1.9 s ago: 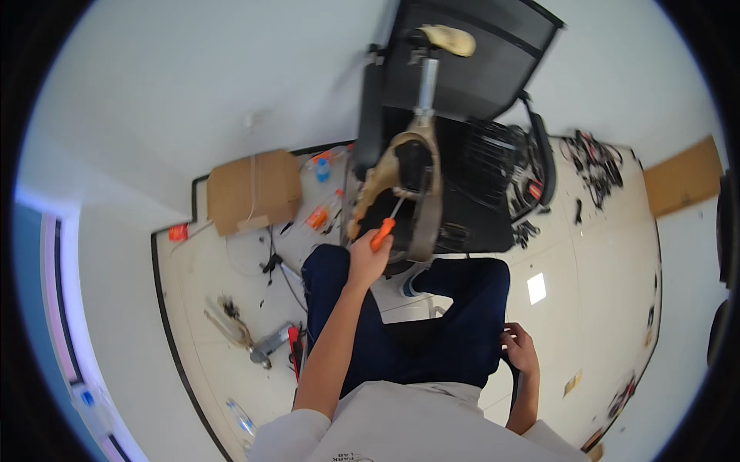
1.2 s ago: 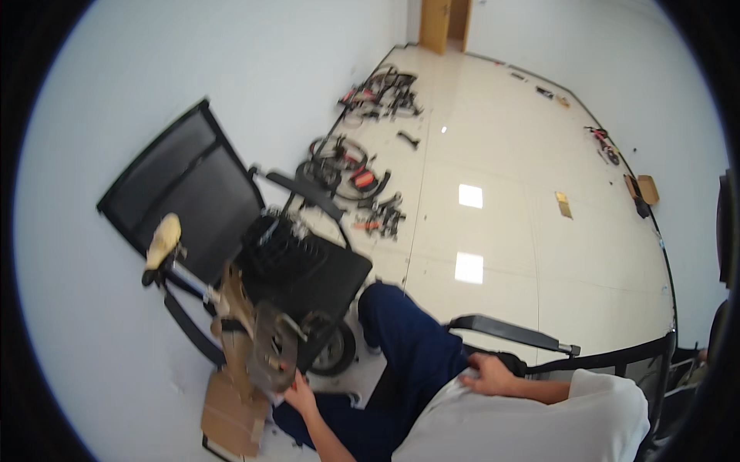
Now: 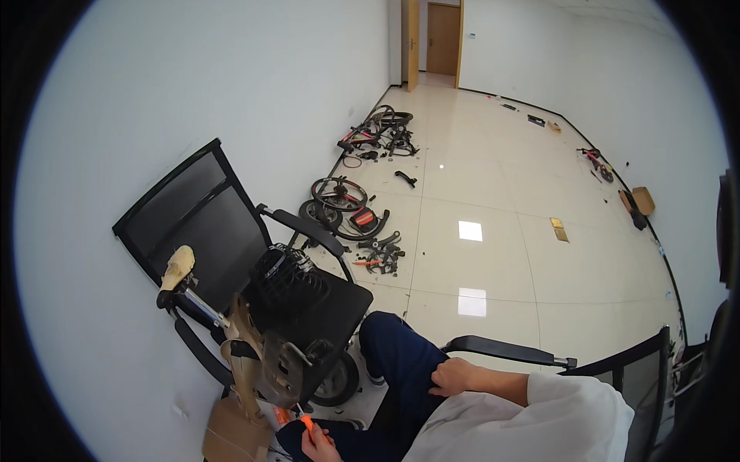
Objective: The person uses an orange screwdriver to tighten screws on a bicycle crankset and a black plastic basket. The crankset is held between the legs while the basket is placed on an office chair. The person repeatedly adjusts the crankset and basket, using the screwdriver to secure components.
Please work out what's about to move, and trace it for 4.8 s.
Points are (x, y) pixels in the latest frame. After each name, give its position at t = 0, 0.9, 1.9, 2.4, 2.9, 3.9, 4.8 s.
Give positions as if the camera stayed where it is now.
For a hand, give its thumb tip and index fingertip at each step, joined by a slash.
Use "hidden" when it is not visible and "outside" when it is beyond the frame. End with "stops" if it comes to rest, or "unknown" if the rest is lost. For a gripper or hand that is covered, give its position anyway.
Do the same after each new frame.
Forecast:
orange-handled screwdriver: (306, 420) (299, 425) (299, 422) (312, 420) (322, 421) (312, 384) (296, 378)
left hand: (313, 424)/(319, 424) (307, 427)/(311, 428) (305, 427)/(309, 423) (315, 423)/(318, 412) (315, 420)/(326, 409) (350, 411)/(342, 405) (362, 399)/(360, 396)
right hand: (432, 393)/(446, 382) (430, 391)/(449, 381) (428, 391)/(444, 382) (334, 443)/(326, 427) (351, 432)/(339, 419) (321, 389)/(325, 393) (299, 384)/(304, 385)

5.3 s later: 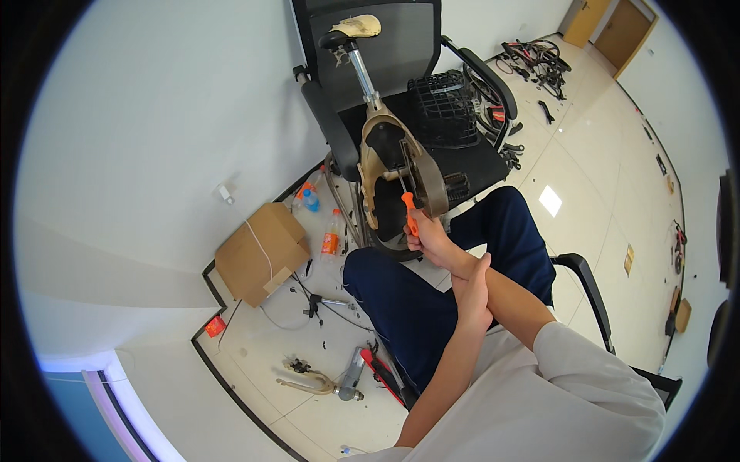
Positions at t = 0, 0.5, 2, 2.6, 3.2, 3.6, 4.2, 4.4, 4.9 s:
orange-handled screwdriver: (408, 201) (407, 198) (398, 199) (404, 196) (407, 195) (391, 197) (393, 158) stops
left hand: (485, 255)/(473, 255) (482, 255)/(467, 256) (450, 262)/(434, 263) (466, 259)/(452, 260) (478, 260)/(467, 261) (490, 257)/(482, 257) (446, 251)/(444, 242) (452, 251)/(448, 245) (453, 251)/(450, 245)
right hand: (411, 210)/(410, 215) (411, 203)/(408, 211) (387, 210)/(393, 206) (397, 208)/(404, 205) (402, 214)/(402, 209) (390, 225)/(393, 212) (382, 175)/(386, 179) (385, 179)/(388, 180) (388, 179)/(387, 179)

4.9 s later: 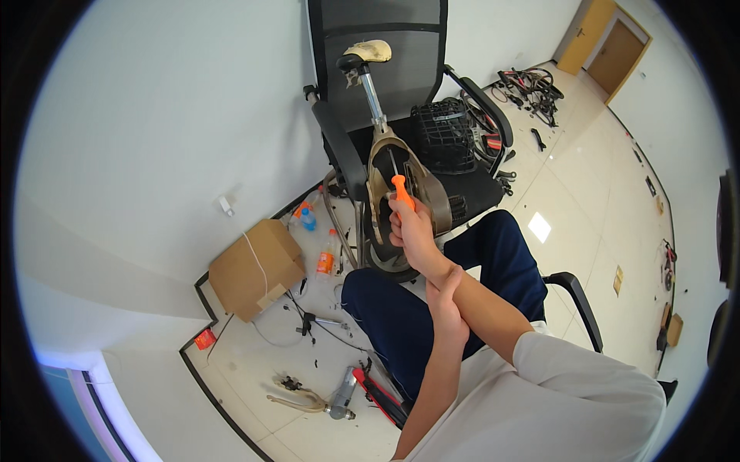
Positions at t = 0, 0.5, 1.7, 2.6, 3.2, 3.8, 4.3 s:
right hand: (393, 200)/(391, 200) (395, 206)/(395, 202) (388, 209)/(385, 206) (400, 212)/(395, 204) (399, 213)/(395, 205) (402, 211)/(394, 204) (407, 189)/(393, 192)

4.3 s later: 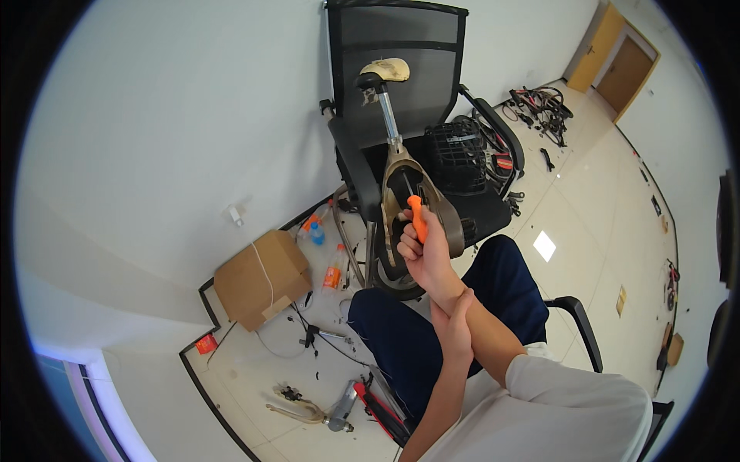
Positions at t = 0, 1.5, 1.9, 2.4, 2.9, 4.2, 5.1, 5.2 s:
orange-handled screwdriver: (415, 206) (415, 212) (413, 215) (410, 212) (410, 203) (413, 212) (415, 238) (415, 239)
left hand: (467, 291)/(455, 283) (468, 291)/(457, 286) (466, 293)/(459, 286) (463, 294)/(453, 285) (462, 295)/(459, 284) (456, 299)/(465, 294) (453, 302)/(459, 299) (452, 303)/(459, 299)
right hand: (421, 212)/(407, 214) (421, 221)/(415, 221) (419, 219)/(411, 225) (419, 212)/(405, 218) (394, 231)/(398, 218) (414, 226)/(413, 218) (416, 245)/(410, 255) (415, 246)/(410, 256)

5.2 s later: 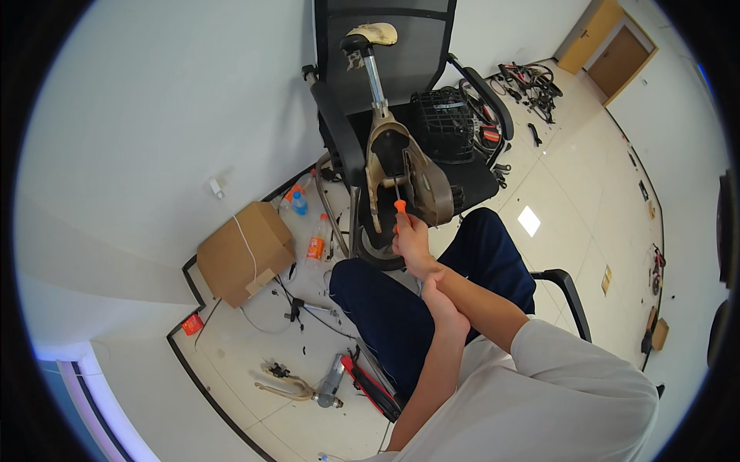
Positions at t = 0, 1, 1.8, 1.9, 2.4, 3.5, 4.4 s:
orange-handled screwdriver: (400, 206) (402, 207) (402, 204) (404, 203) (398, 194) (381, 227) (382, 245)
left hand: (440, 271)/(447, 268) (441, 272)/(448, 269) (439, 271)/(447, 267) (434, 271)/(444, 266) (420, 270)/(433, 258) (382, 238)/(365, 239) (374, 234)/(376, 232)
right hand: (400, 213)/(395, 223) (402, 213)/(398, 224) (402, 209)/(399, 222) (398, 210)/(397, 221) (397, 193)/(395, 196) (379, 215)/(375, 214) (488, 165)/(479, 165)

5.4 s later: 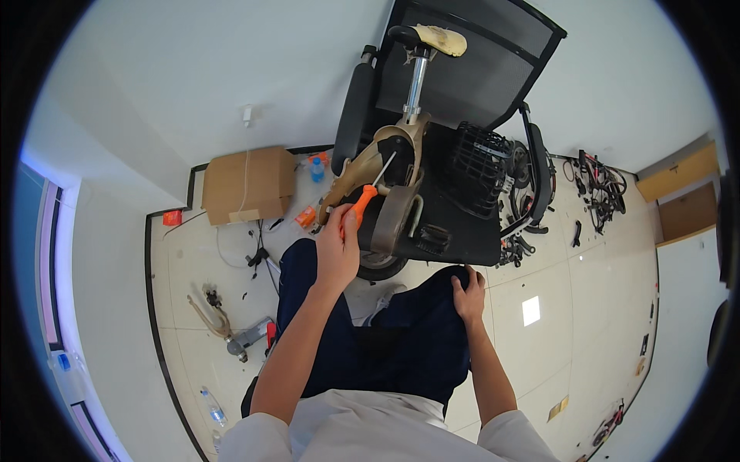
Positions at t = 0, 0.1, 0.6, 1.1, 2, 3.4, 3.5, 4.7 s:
orange-handled screwdriver: (368, 193) (369, 190) (370, 183) (369, 184) (375, 175) (364, 165) (366, 166) (360, 162)
left hand: (352, 214)/(353, 208) (355, 210)/(355, 204) (353, 204)/(352, 200) (353, 205)/(353, 202) (363, 199)/(357, 188) (360, 176)/(352, 165) (360, 172)/(352, 164) (360, 173)/(366, 174)
right hand: (456, 278)/(469, 266) (456, 279)/(470, 267) (457, 279)/(470, 267) (458, 280)/(471, 267) (457, 276)/(469, 264) (446, 268)/(460, 261) stops

